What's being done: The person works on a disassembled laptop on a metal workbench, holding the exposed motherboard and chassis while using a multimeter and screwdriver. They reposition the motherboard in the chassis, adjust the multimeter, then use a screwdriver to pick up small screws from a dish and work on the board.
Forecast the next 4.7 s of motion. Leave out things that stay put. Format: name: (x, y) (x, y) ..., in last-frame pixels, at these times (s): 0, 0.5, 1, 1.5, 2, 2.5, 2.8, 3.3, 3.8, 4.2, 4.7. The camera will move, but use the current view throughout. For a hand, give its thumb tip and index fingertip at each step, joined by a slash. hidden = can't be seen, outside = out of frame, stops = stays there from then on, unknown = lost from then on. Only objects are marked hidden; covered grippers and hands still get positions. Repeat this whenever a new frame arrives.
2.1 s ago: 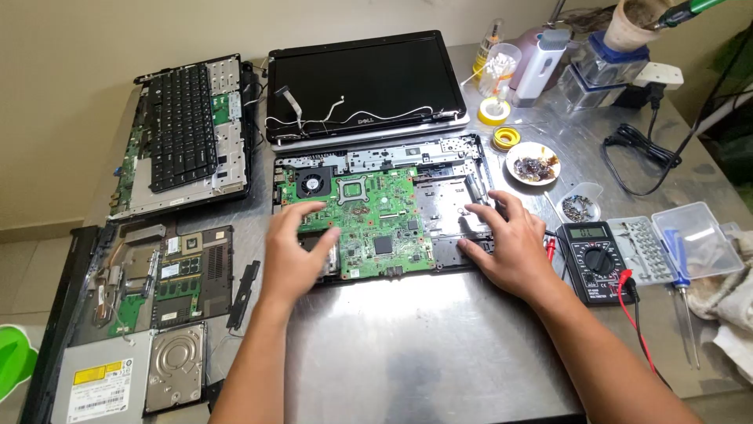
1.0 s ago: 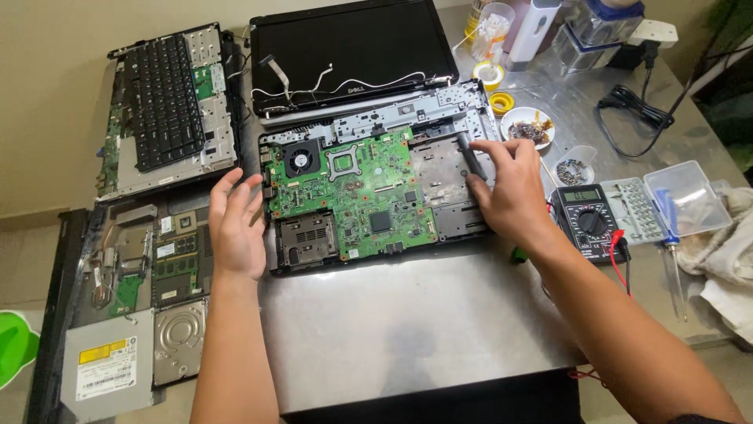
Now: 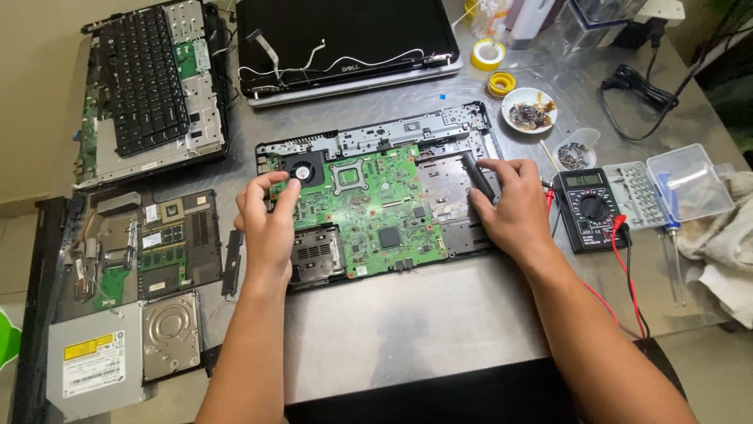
black laptop bottom chassis: (381, 196) (392, 193) (391, 192) (396, 190) (400, 189) (395, 188) (395, 188) (394, 185) (387, 191) (384, 194) (387, 187)
green motherboard: (368, 211) (382, 206) (383, 205) (378, 204) (380, 202) (378, 199) (379, 200) (373, 200) (371, 204) (367, 203) (368, 197)
dark gray pen-shaped tool: (476, 177) (495, 168) (483, 172) (483, 171) (483, 171) (483, 171) (483, 171) (483, 171) (477, 166) (501, 160) (531, 152)
left hand: (297, 184)/(285, 179) (314, 192)/(289, 179) (315, 195)/(290, 170) (324, 230)/(290, 157) (327, 231)/(283, 156) (326, 222)/(265, 149) (325, 220)/(270, 151) (329, 219)/(279, 158) (325, 216)/(277, 157) (312, 206)/(271, 153) (311, 200)/(272, 149)
right hand: (473, 194)/(481, 162) (489, 183)/(503, 159) (487, 180)/(501, 173) (423, 193)/(433, 148) (417, 198)/(421, 168) (437, 180)/(440, 163) (438, 182)/(441, 165) (427, 195)/(427, 182) (474, 166)/(479, 144) (517, 144)/(525, 123) (527, 156)/(536, 142)

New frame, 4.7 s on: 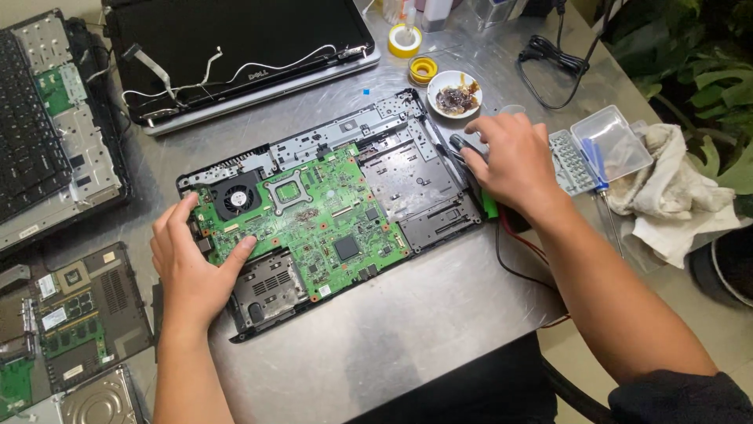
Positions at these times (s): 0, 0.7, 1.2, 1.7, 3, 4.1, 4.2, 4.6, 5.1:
clear plastic screwdriver bit case: (592, 153) (592, 153) (582, 152) (579, 145) (516, 68) (521, 63) stops
red multimeter probe: (495, 189) (495, 189) (495, 189) (495, 189) (495, 189) (495, 189) (495, 189) (514, 195) (567, 193)
right hand: (463, 152)/(469, 136) (559, 177)/(587, 137) (610, 152)/(618, 123) (602, 154)/(616, 133) (513, 119)/(524, 102) (491, 263)/(518, 239) (500, 261)/(515, 250) (530, 248)/(540, 249) (502, 214)/(522, 179)

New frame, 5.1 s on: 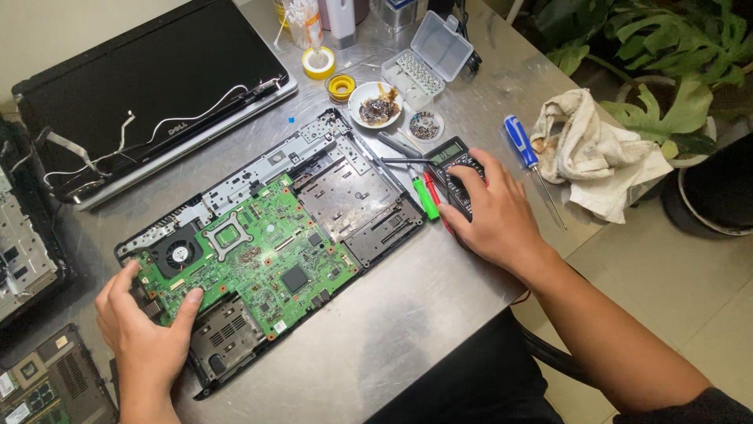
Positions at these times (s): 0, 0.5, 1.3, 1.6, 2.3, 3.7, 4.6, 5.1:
black digital multimeter: (462, 175) (495, 137) (523, 87) (518, 88) (527, 91) stops
red multimeter probe: (432, 190) (432, 190) (432, 190) (432, 190) (497, 120) (498, 126) stops
stained white rag: (598, 153) (598, 153) (598, 153) (598, 153) (598, 153) (597, 151) (626, 139) (616, 141)
right hand: (443, 208)/(453, 171) (489, 169)/(487, 140) (518, 108)/(517, 79) (510, 118)/(511, 94) (525, 148)/(530, 150) (583, 166)/(586, 124) (659, 79)/(655, 98) (586, 88)/(570, 75)

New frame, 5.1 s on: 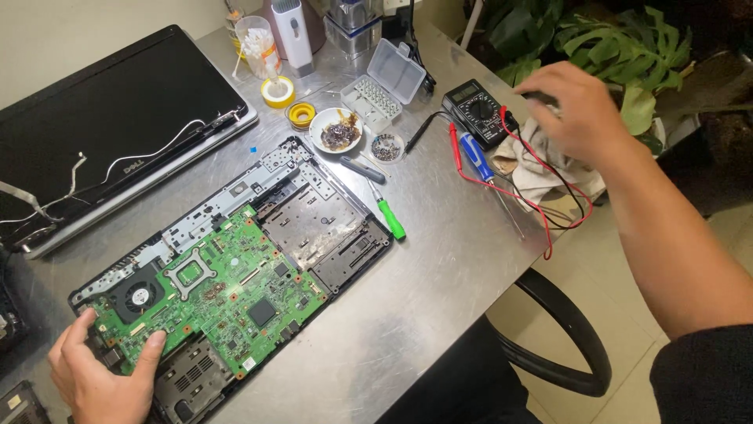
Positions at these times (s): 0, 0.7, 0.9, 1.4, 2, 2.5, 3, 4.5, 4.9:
black laptop bottom chassis: (233, 285) (228, 286) (228, 286) (227, 286) (226, 285) (232, 283) (242, 282) (247, 283) (252, 274)
dark gray pen-shaped tool: (362, 170) (362, 170) (362, 170) (362, 170) (362, 170) (362, 170) (362, 170) (427, 140) (406, 138)
green-handled screwdriver: (391, 218) (391, 218) (391, 218) (391, 218) (391, 218) (391, 218) (394, 224) (443, 153) (419, 151)
right hand: (533, 103)/(518, 92) (476, 118)/(473, 108) (476, 118)/(475, 110) (471, 114)/(484, 113) (471, 109)/(486, 116) (467, 111)/(479, 101) (379, 210)/(396, 203) (427, 156)/(446, 146) (385, 177)/(390, 148)

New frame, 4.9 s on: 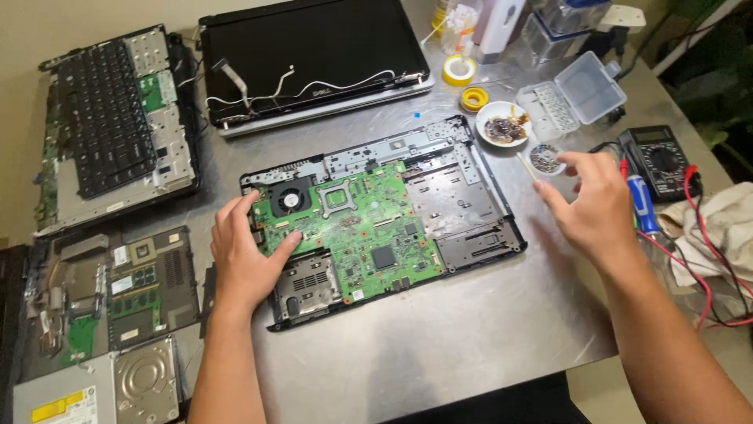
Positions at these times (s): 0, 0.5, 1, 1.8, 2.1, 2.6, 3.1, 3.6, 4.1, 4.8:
black laptop bottom chassis: (379, 221) (379, 210) (398, 199) (415, 260) (425, 261) (407, 238) (416, 236) (411, 239) stops
green motherboard: (359, 233) (353, 226) (366, 220) (385, 267) (390, 266) (383, 256) (379, 257) (380, 259) (390, 263) (386, 261)
dark gray pen-shaped tool: (556, 158) (506, 145) stops
green-handled screwdriver: (566, 176) (508, 162) stops
left hand: (294, 237)/(256, 196) (242, 209)/(212, 185) (246, 215)/(208, 192) (272, 257)/(241, 231) (292, 255)/(254, 225) (280, 251)/(262, 221) (283, 254)/(280, 231) (281, 251)/(279, 232) (268, 252)/(247, 238) (284, 238)/(286, 217)
right hand: (539, 184)/(557, 158) (483, 184)/(487, 164) (505, 172)/(508, 147) (529, 222)/(530, 197) (533, 224)/(536, 200) (443, 248)/(439, 212) (419, 250)/(412, 212) (413, 240)/(410, 209) (400, 234)/(403, 208) (403, 235)/(410, 207)

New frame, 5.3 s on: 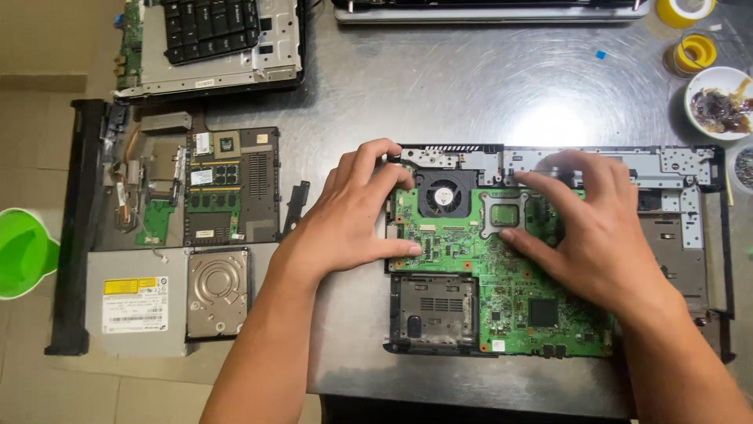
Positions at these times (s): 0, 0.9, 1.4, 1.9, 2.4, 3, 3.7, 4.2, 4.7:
black laptop bottom chassis: (557, 252) (558, 253) (550, 254) (562, 253) (558, 248) (540, 254) (559, 253) (561, 251) (555, 253)
left hand: (416, 255)/(407, 193) (417, 278)/(411, 188) (414, 273)/(409, 188) (416, 260)/(412, 193) (412, 230)/(412, 188) (406, 228)/(410, 189) (413, 250)/(414, 193) (412, 239)/(415, 190) (398, 198)/(394, 142)
right hand: (507, 238)/(519, 176) (497, 261)/(506, 188) (495, 258)/(509, 182) (522, 263)/(536, 181) (473, 293)/(490, 212) (461, 301)/(491, 220) (477, 285)/(499, 221) (479, 286)/(499, 226) (416, 225)/(417, 192)

